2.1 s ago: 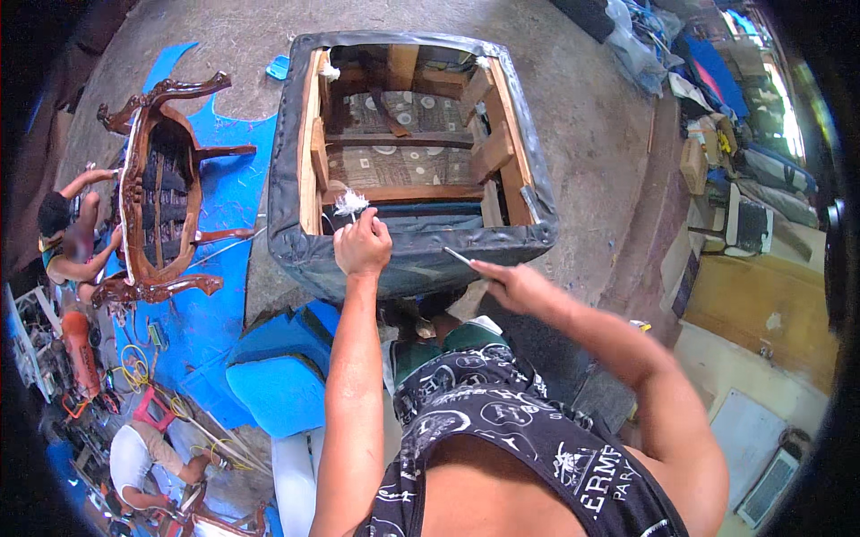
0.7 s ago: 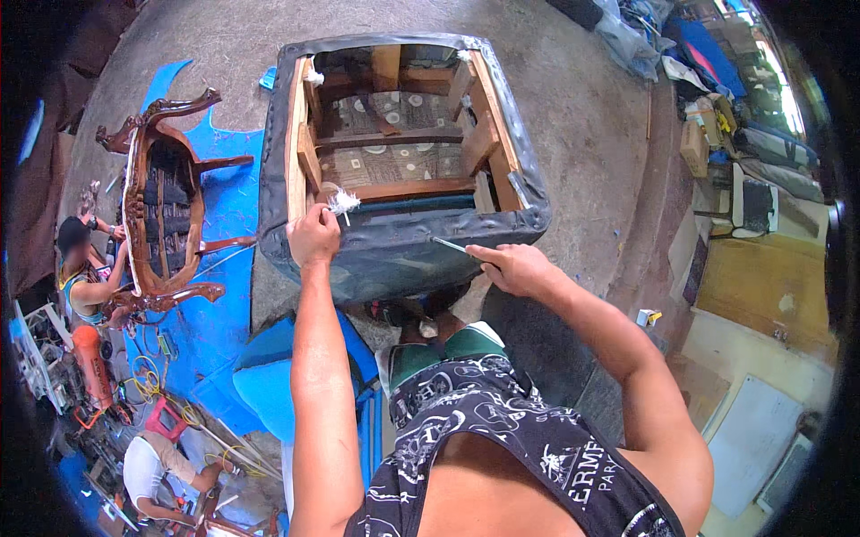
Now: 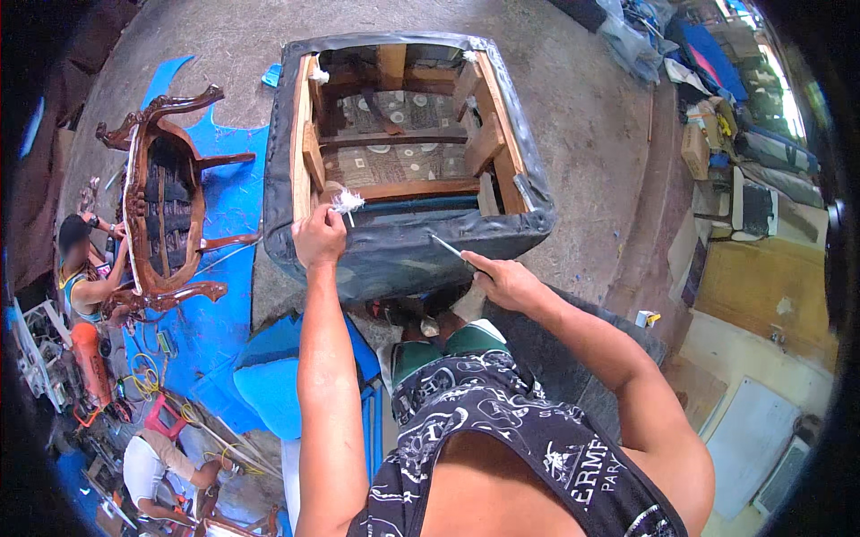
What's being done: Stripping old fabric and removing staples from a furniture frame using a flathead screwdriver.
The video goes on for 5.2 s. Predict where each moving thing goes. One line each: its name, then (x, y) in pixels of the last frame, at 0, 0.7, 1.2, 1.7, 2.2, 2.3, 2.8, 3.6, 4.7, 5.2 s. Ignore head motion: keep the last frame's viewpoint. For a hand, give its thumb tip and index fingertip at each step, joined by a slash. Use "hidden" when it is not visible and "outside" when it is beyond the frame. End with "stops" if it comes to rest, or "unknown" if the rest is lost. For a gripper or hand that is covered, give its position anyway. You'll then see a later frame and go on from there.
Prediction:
flathead screwdriver: (461, 255) (448, 263) (443, 262) (453, 262) (445, 263) (445, 262) (442, 270) (437, 260) (439, 253) (438, 261)
right hand: (479, 277)/(465, 251) (461, 289)/(456, 260) (451, 290)/(450, 262) (465, 286)/(459, 260) (452, 290)/(451, 262) (454, 289)/(453, 261) (451, 293)/(453, 265) (451, 284)/(442, 257) (458, 275)/(443, 252) (458, 285)/(445, 259)

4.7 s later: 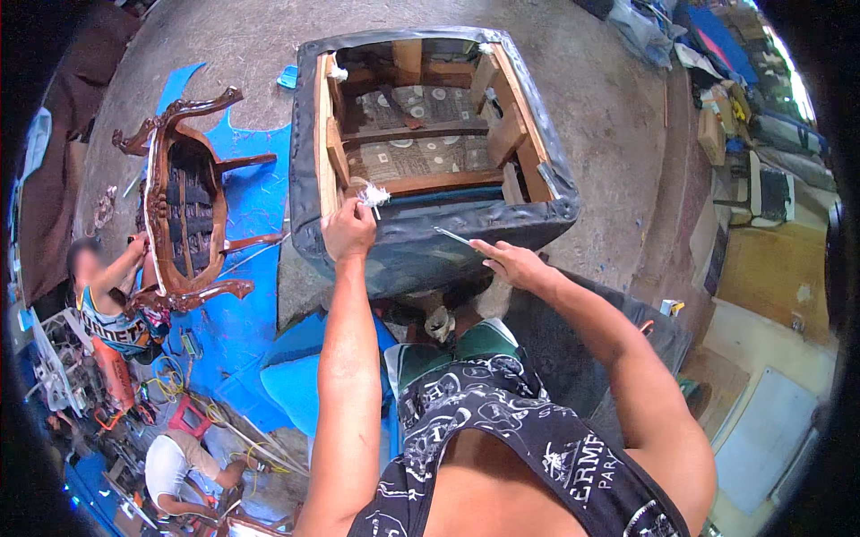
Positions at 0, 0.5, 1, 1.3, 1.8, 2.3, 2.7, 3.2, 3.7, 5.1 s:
flathead screwdriver: (469, 243) (469, 251) (466, 252) (469, 248) (469, 249) (463, 254) (459, 254) stops
left hand: (361, 203)/(359, 201) (363, 202)/(361, 201) (362, 201)/(361, 201) (365, 200)/(366, 202) (342, 200)/(337, 196) (313, 201)/(290, 203) (316, 199)/(294, 201) (318, 198)/(293, 200) (323, 201)/(297, 200) (326, 202)/(296, 202)
right hand: (488, 264)/(473, 242) (489, 274)/(476, 248) (487, 274)/(472, 250) (488, 269)/(474, 246) (482, 274)/(466, 251) (476, 277)/(467, 252) (461, 276)/(461, 250) (466, 280)/(461, 252) (470, 283)/(466, 253) (459, 284)/(460, 256)

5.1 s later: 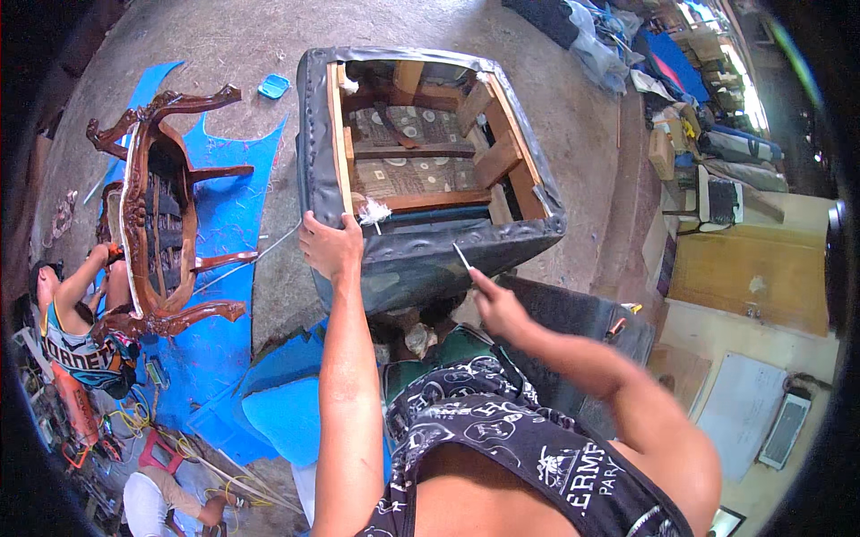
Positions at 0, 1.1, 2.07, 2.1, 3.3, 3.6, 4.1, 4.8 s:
flathead screwdriver: (469, 268) (481, 266) (472, 257) (472, 257) (464, 264) (455, 262) (455, 265) (447, 268)
left hand: (341, 215)/(308, 213) (333, 213)/(303, 212) (327, 219)/(297, 218) (328, 219)/(297, 218) (331, 218)/(299, 217) (328, 214)/(295, 215) stops
right hand: (475, 293)/(474, 267) (491, 288)/(484, 263) (492, 269)/(474, 254) (492, 269)/(474, 254) (481, 280)/(467, 261) (465, 282)/(458, 257) (473, 285)/(459, 264) (465, 288)/(451, 264)

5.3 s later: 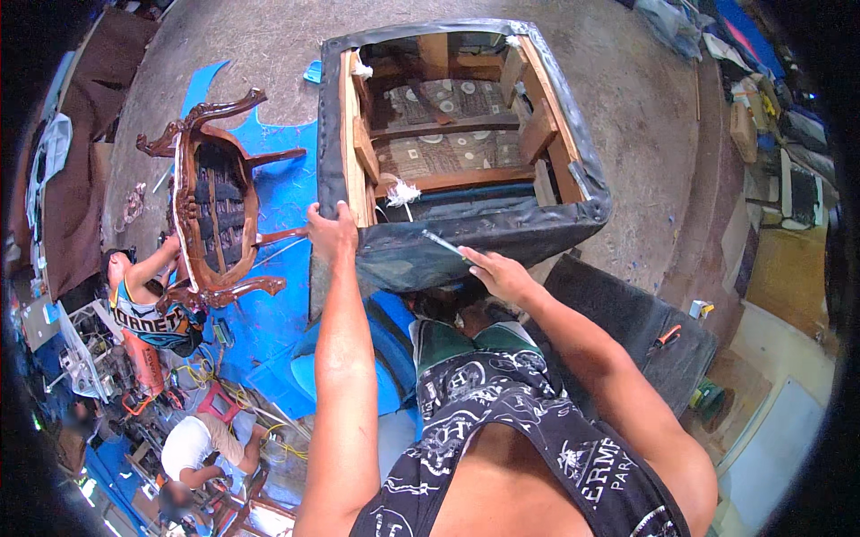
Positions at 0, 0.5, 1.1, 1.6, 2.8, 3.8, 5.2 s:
flathead screwdriver: (457, 251) (453, 261) (454, 247) (439, 267) (449, 279) (427, 280) (428, 280)
left hand: (339, 202)/(314, 207) (343, 202)/(316, 205) (349, 203)/(318, 204) (348, 205)/(320, 205) (342, 205)/(315, 207) (362, 210)/(334, 190) (358, 213)/(340, 193)
right hand: (474, 274)/(461, 248) (473, 283)/(459, 256) (477, 261)/(460, 244) (452, 290)/(444, 262) (457, 305)/(461, 278) (417, 308)/(436, 283) (416, 305)/(433, 281)

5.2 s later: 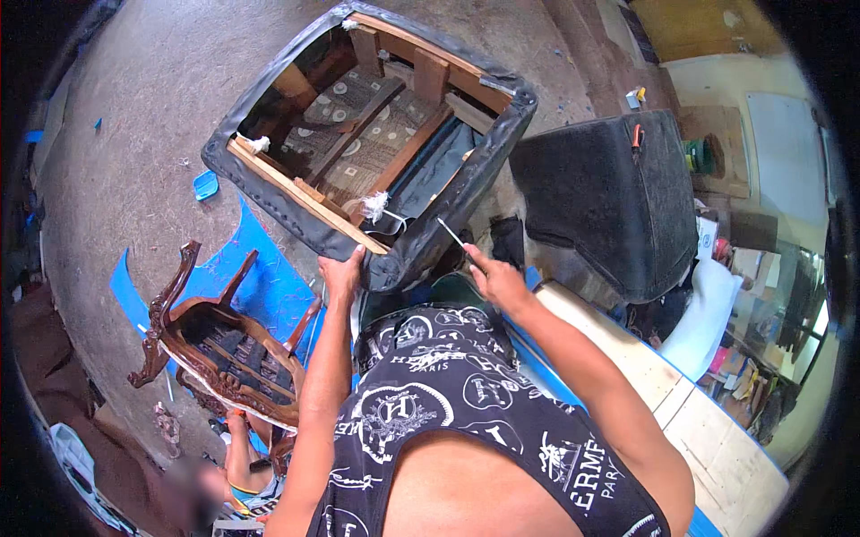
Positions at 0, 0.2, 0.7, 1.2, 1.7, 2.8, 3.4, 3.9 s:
flathead screwdriver: (462, 246) (459, 248) (468, 239) (475, 229) (474, 228) (468, 232) (465, 230) (472, 225)
right hand: (471, 269)/(467, 243) (461, 268)/(463, 244) (483, 260)/(472, 236) (499, 244)/(478, 228) (498, 244)/(478, 227) (493, 246)/(473, 228) (478, 246)/(464, 226) (499, 235)/(476, 221)

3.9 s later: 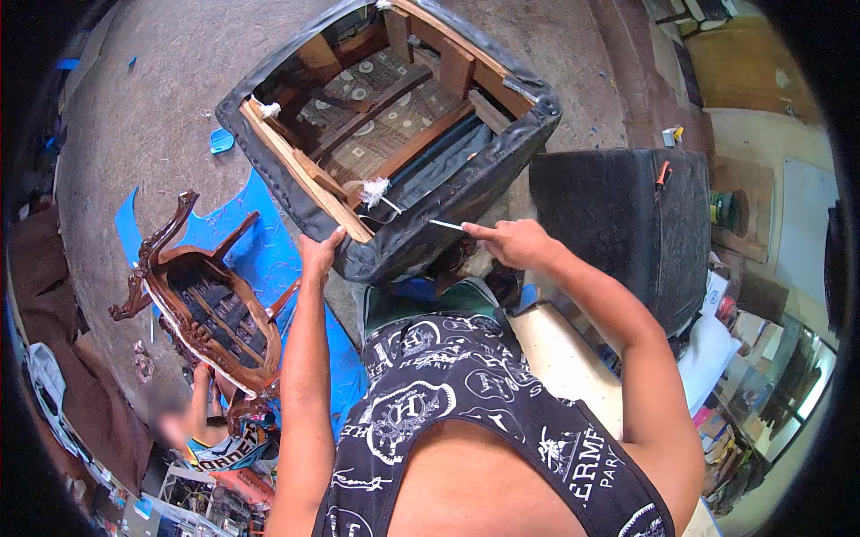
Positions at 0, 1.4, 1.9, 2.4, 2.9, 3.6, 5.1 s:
flathead screwdriver: (462, 230) (464, 233) (446, 254) (446, 251) (435, 258) (452, 247) (444, 238)
right hand: (488, 245)/(467, 227) (480, 252)/(465, 229) (467, 277)/(453, 250) (469, 276)/(453, 251) (445, 282)/(439, 253) (474, 271)/(456, 240) (468, 256)/(445, 238)

